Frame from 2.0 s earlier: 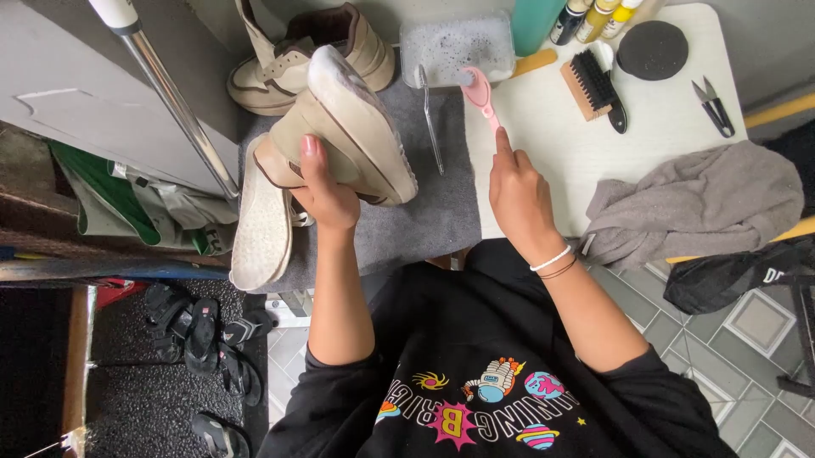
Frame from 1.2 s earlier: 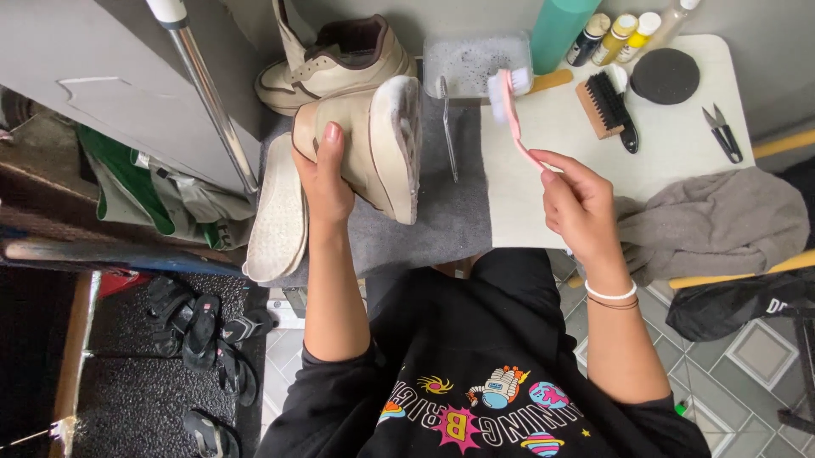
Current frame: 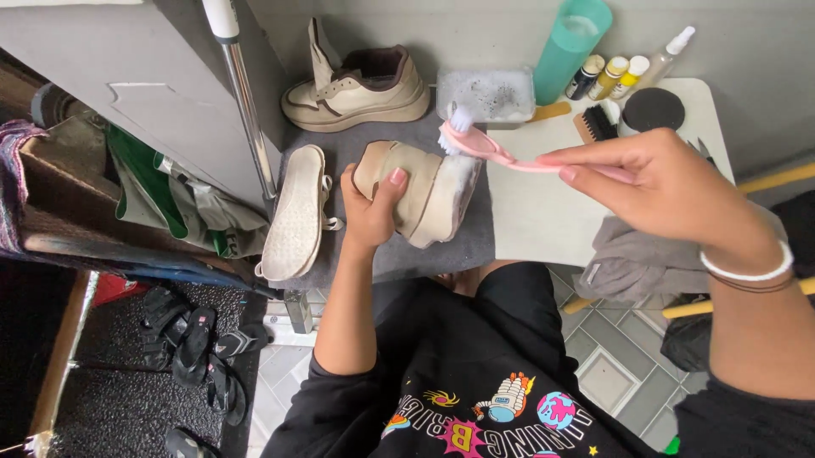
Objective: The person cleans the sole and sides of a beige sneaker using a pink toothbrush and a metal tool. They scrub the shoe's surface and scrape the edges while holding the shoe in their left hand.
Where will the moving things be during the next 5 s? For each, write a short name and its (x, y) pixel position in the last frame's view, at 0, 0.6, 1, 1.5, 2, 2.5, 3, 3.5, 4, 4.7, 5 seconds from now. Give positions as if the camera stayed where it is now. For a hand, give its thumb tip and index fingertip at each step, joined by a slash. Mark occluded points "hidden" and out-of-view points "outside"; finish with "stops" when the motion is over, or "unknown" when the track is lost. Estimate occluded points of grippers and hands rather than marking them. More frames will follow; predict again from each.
beige sneaker with brown sole: (423, 191) (434, 191) (451, 186) (399, 141) (383, 150) (383, 136) (378, 139) (402, 142) (403, 138) (392, 134) (396, 128)
pink long-handled brush: (528, 165) (569, 176) (586, 176) (573, 118) (494, 142) (522, 160) (512, 163) (479, 135) (475, 118) (444, 115) (444, 149)
left hand: (396, 175)/(386, 168) (421, 166)/(396, 200) (443, 160)/(408, 194) (362, 114)/(352, 125) (338, 128)/(326, 144) (331, 113)/(334, 124) (332, 104)/(319, 122) (362, 79)/(363, 109) (377, 58)/(361, 87) (365, 52)/(371, 78) (373, 47)/(385, 74)
right hand: (570, 177)/(539, 163) (622, 197)/(583, 175) (642, 189)/(604, 169) (596, 150)/(591, 119) (499, 176)/(496, 151) (526, 194)/(526, 171) (528, 192)/(523, 168) (529, 144)/(516, 121) (503, 141)/(489, 119) (482, 132)/(463, 112) (481, 155)/(452, 143)

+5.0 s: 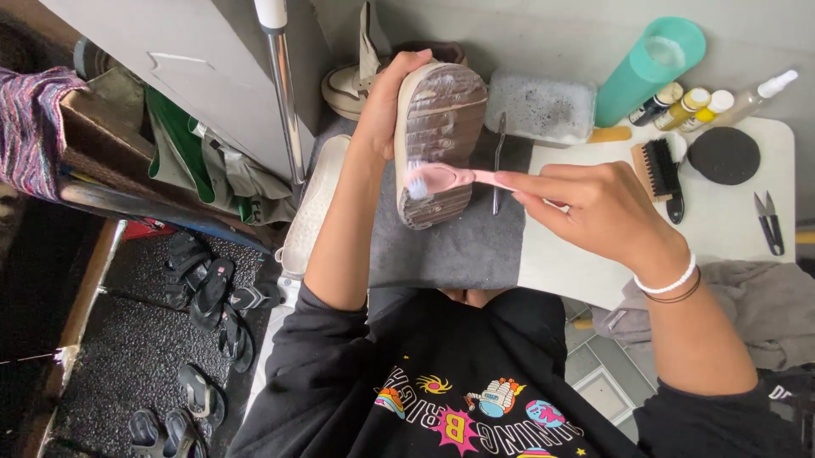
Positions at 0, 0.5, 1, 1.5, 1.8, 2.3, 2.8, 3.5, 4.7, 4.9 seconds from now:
beige sneaker with brown sole: (437, 142) (433, 137) (434, 130) (438, 126) (441, 128) (443, 126) (444, 127) (442, 132) (448, 141) (446, 143)
pink long-handled brush: (484, 177) (490, 168) (484, 184) (469, 213) (471, 214) (477, 211) (476, 206) (483, 200) (505, 158) (525, 128)
left hand: (427, 53)/(435, 83) (420, 48)/(439, 73) (418, 46)/(427, 67) (429, 49)/(452, 64) (433, 52)/(451, 67) (436, 48)/(456, 65) (437, 44)/(452, 69) (437, 47)/(439, 79) (451, 48)/(456, 73) (446, 48)/(444, 79)
right hand: (523, 189)/(495, 174) (525, 186)/(504, 170) (515, 201)/(492, 183) (507, 225)/(477, 210) (516, 221)/(481, 211) (516, 218)/(483, 209) (514, 216)/(485, 207) (521, 212)/(494, 201) (536, 178)/(516, 157) (558, 150)/(543, 132)

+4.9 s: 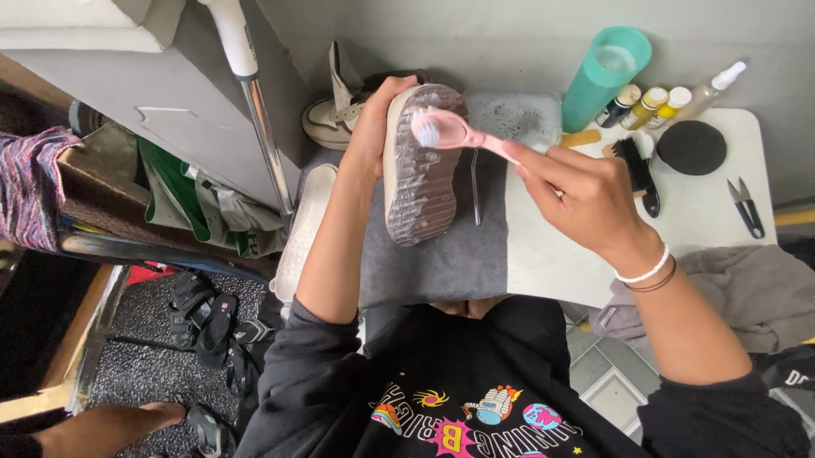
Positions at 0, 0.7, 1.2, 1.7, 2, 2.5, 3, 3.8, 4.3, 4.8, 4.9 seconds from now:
pink long-handled brush: (492, 142) (499, 132) (490, 146) (514, 126) (484, 158) (484, 170) (464, 199) (456, 231) (462, 225) (475, 208) (479, 189)
right hand: (526, 160)/(507, 145) (530, 155)/(512, 132) (519, 164)/(499, 146) (541, 151)/(528, 126) (515, 179)/(497, 154) (517, 186)/(498, 169) (497, 211)/(472, 198) (496, 236)/(466, 228) (499, 231)/(467, 225) (509, 218)/(488, 208) (512, 200)/(492, 189)

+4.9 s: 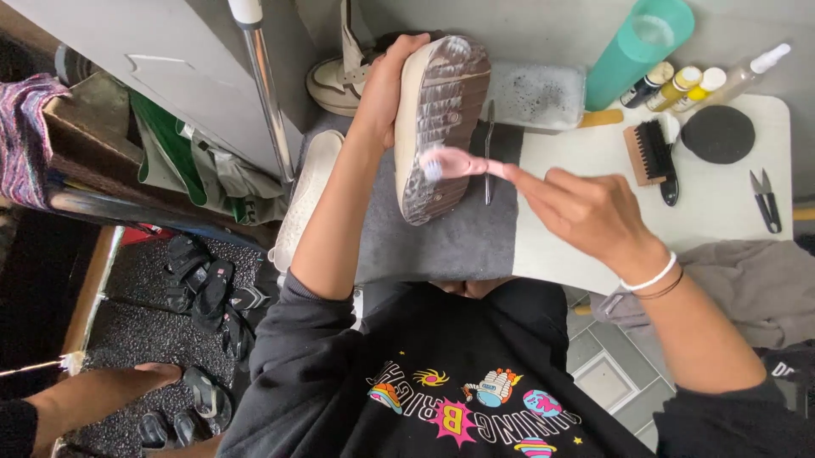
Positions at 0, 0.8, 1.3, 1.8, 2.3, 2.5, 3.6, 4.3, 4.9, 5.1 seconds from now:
beige sneaker with brown sole: (438, 127) (445, 138) (441, 140) (438, 134) (427, 131) (428, 137) (423, 134) (422, 135) (433, 139) (436, 138)
pink long-handled brush: (493, 167) (528, 98) (516, 123) (501, 162) (486, 183) (488, 119) (477, 139) (474, 135) (501, 125) (521, 180)
left hand: (424, 36)/(426, 70) (442, 48)/(426, 76) (440, 46)/(429, 74) (431, 42)/(444, 71) (413, 41)/(411, 72) (412, 45)/(415, 76) (393, 50)/(407, 72) (390, 53)/(410, 67) (412, 55)/(412, 72) (413, 59)/(407, 83)
right hand: (527, 180)/(508, 167) (563, 122)/(545, 100) (547, 145)/(533, 125) (538, 173)/(511, 161) (508, 201)/(497, 184) (513, 152)/(505, 128) (487, 178)/(489, 148) (482, 171)/(484, 139) (520, 162)/(516, 130) (551, 203)/(532, 179)

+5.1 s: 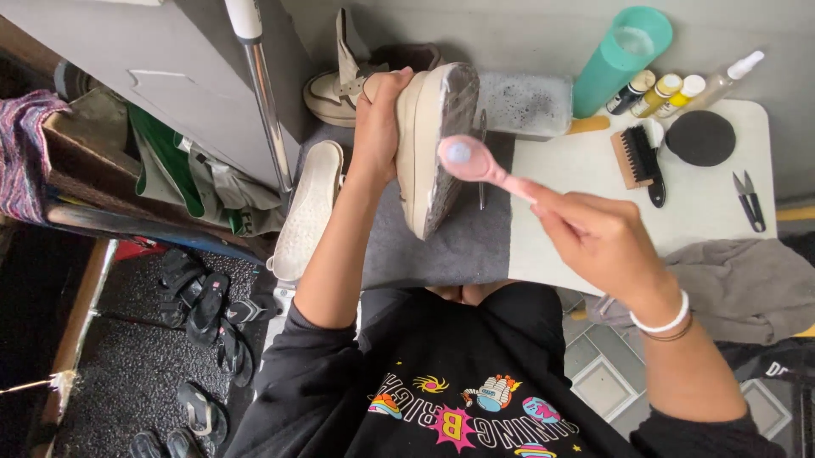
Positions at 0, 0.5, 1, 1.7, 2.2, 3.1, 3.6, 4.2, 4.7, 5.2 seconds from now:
beige sneaker with brown sole: (429, 146) (474, 173) (469, 165) (444, 136) (444, 133) (415, 133) (402, 144) (412, 147) stops
pink long-handled brush: (512, 184) (585, 108) (599, 121) (515, 184) (507, 223) (522, 223) (462, 162) (465, 188) (488, 185) (470, 203)
left hand: (405, 72)/(400, 94) (456, 118)/(432, 165) (447, 95)/(424, 144) (413, 60)/(396, 105) (414, 56)/(393, 96) (383, 60)/(377, 91) (354, 84)/(355, 109) (369, 84)/(369, 118) (373, 86)/(364, 121) (378, 84)/(374, 117)
right hand: (542, 206)/(522, 183) (618, 118)/(594, 107) (640, 136)/(610, 116) (550, 203)/(524, 186) (536, 243)/(517, 224) (547, 243)/(534, 222) (477, 192)/(469, 168) (482, 221)/(473, 193) (502, 213)/(496, 189) (485, 234)/(478, 205)

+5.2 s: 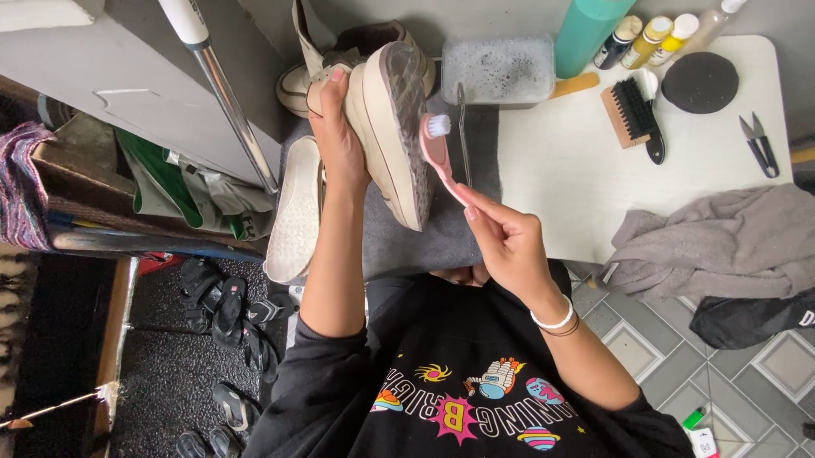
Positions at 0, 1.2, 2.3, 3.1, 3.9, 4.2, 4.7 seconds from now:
beige sneaker with brown sole: (386, 131) (384, 132) (388, 136) (380, 134) (371, 136) stops
pink long-handled brush: (451, 184) (449, 208) (456, 223) (448, 222) (448, 224) (447, 247) (450, 223)
left hand: (337, 73)/(339, 108) (335, 76)/(339, 108) (335, 82)/(341, 108) (315, 90)/(328, 109) (306, 92)/(327, 94) (311, 88)/(335, 90) (301, 84)/(322, 82)
right hand: (469, 214)/(460, 186) (471, 237)/(460, 208) (483, 251)/(468, 224) (469, 250)/(457, 223) (468, 251)/(458, 225) (470, 274)/(456, 249) (465, 250)/(456, 226)

